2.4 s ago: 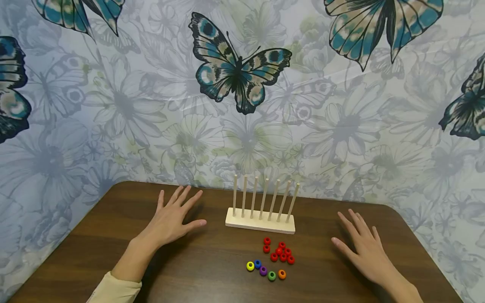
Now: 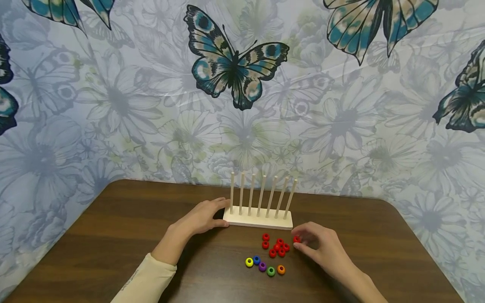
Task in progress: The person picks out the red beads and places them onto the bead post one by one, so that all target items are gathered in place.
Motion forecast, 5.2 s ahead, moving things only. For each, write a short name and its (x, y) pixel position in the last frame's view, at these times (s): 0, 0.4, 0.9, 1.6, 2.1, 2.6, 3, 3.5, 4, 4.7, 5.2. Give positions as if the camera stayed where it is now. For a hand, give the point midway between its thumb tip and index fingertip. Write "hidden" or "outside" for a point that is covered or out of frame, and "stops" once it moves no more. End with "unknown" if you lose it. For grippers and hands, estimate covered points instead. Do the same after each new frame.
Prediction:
red bead: (297, 240) (300, 209) (286, 172) (278, 176) (272, 187) (267, 216) stops
red bead: (286, 247) (286, 247) (286, 247) (286, 247) (286, 247) (286, 247) (286, 247) (286, 247) (286, 247) (292, 234) (303, 219)
right hand: (287, 240) (291, 211) (279, 174) (268, 176) (267, 180) (288, 184) (304, 196) (287, 221) (276, 243) (283, 234) (295, 219)

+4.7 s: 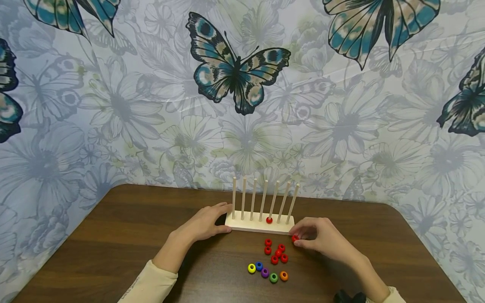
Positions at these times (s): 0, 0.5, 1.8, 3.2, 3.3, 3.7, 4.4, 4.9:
red bead: (295, 239) (306, 223) (289, 178) (271, 217) stops
right hand: (286, 239) (298, 224) (282, 178) (305, 192) (309, 194) (303, 205) (276, 241) (273, 249)

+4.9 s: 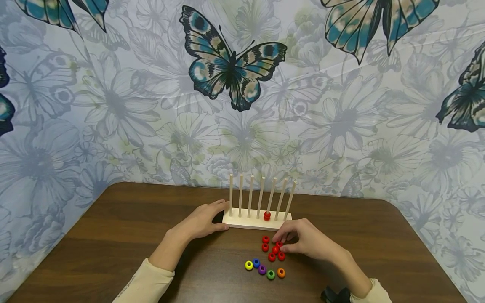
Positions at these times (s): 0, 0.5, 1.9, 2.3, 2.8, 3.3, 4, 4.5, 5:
red bead: (279, 245) (297, 222) (287, 171) (276, 174) (272, 186) (268, 211) stops
right hand: (271, 246) (289, 222) (281, 172) (268, 174) (268, 178) (292, 178) (312, 188) (286, 215) (261, 234)

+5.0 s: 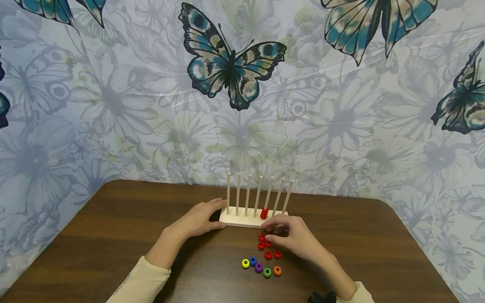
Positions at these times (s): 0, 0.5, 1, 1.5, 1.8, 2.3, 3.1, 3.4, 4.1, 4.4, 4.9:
red bead: (268, 244) (268, 241) (269, 240) (270, 223) (276, 213) (282, 172) (266, 206) stops
right hand: (258, 233) (256, 240) (259, 239) (261, 225) (267, 214) (273, 173) (265, 177) (280, 174) (300, 186) (290, 196) (261, 220)

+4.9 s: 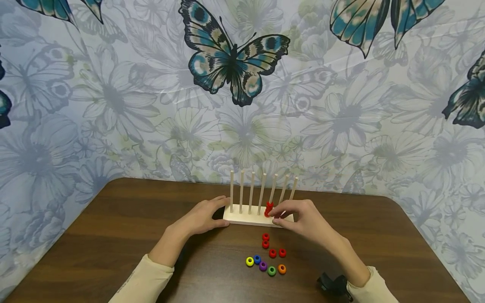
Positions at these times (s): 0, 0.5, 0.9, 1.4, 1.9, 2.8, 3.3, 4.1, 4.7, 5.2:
red bead: (265, 237) (267, 239) (269, 237) (276, 215) (277, 198) (276, 173) (270, 201) stops
right hand: (265, 219) (259, 240) (260, 238) (267, 218) (270, 201) (268, 175) (272, 174) (301, 179) (282, 206) (261, 232)

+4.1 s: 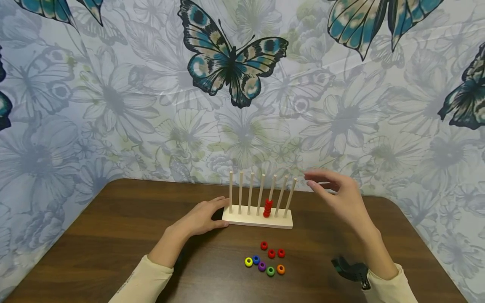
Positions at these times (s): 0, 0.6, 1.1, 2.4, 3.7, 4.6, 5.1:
red bead: (264, 246) (264, 246) (264, 246) (268, 232) (274, 173) (271, 198) (271, 198)
right hand: (300, 180) (281, 206) (260, 233) (259, 233) (265, 173) (273, 174) (290, 184)

